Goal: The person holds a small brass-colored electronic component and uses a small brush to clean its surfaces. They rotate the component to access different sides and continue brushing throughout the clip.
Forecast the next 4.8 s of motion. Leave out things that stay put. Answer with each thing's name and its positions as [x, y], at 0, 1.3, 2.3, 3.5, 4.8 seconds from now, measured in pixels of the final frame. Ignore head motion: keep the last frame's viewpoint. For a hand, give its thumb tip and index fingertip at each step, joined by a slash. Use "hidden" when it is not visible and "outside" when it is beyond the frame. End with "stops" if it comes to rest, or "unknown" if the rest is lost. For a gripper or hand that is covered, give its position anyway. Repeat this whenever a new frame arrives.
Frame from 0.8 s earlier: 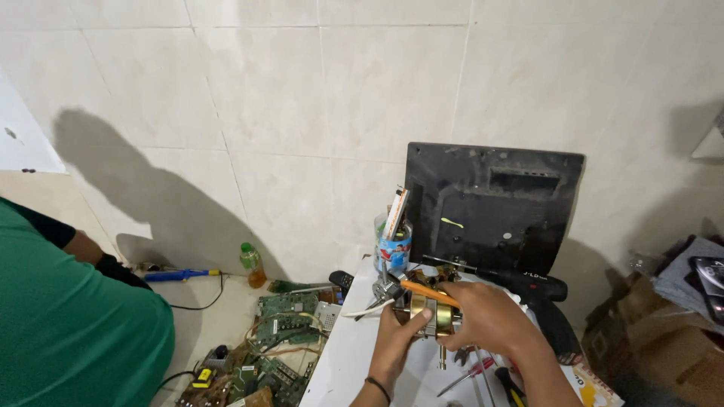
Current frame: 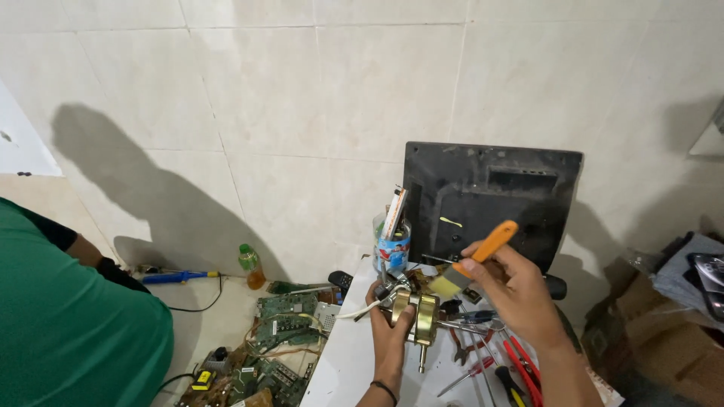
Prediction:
brass-colored electric motor: [416, 317] [419, 321] [424, 336] [416, 332] [419, 304]
small brush with orange handle: [473, 260] [435, 307] [468, 281] [454, 276] [493, 257]
left hand: [411, 301]/[382, 277] [403, 295]/[381, 284] [399, 318]/[400, 291] [387, 310]/[397, 290] [435, 320]/[403, 282]
right hand: [468, 263]/[460, 256] [432, 303]/[424, 307] [468, 282]/[457, 284] [441, 299]/[435, 285] [478, 264]/[467, 265]

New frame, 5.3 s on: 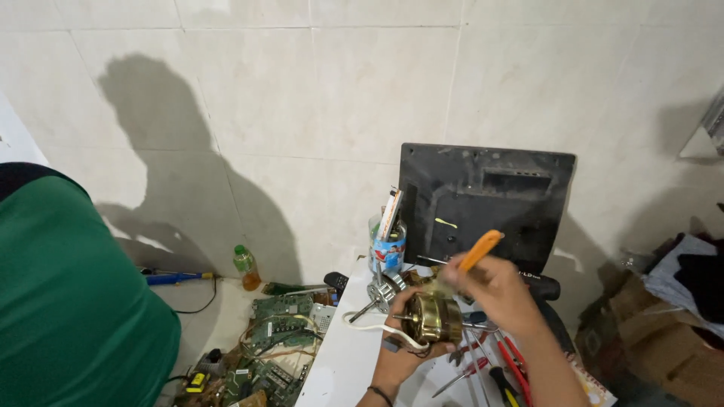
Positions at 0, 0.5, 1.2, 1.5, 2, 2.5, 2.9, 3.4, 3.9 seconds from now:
brass-colored electric motor: [433, 318] [427, 310] [434, 308] [434, 307] [423, 301] [414, 301] [422, 311] [419, 304] [413, 304]
small brush with orange handle: [466, 262] [464, 261] [454, 281] [454, 278] [439, 281] [482, 261] [456, 292] [463, 283] [473, 294]
left hand: [453, 344]/[423, 291] [445, 334]/[414, 282] [452, 356]/[411, 268] [423, 324]/[414, 274] [424, 307]/[401, 289] [435, 326]/[403, 277] [439, 340]/[417, 284] [434, 337]/[411, 280] [436, 331]/[402, 283]
right hand: [449, 283]/[445, 283] [446, 271]/[449, 278] [435, 319]/[437, 298] [439, 317]/[439, 296] [428, 322]/[430, 280] [473, 260]/[455, 262] [448, 295]/[431, 300] [454, 293]/[437, 289] [464, 290]/[450, 288]

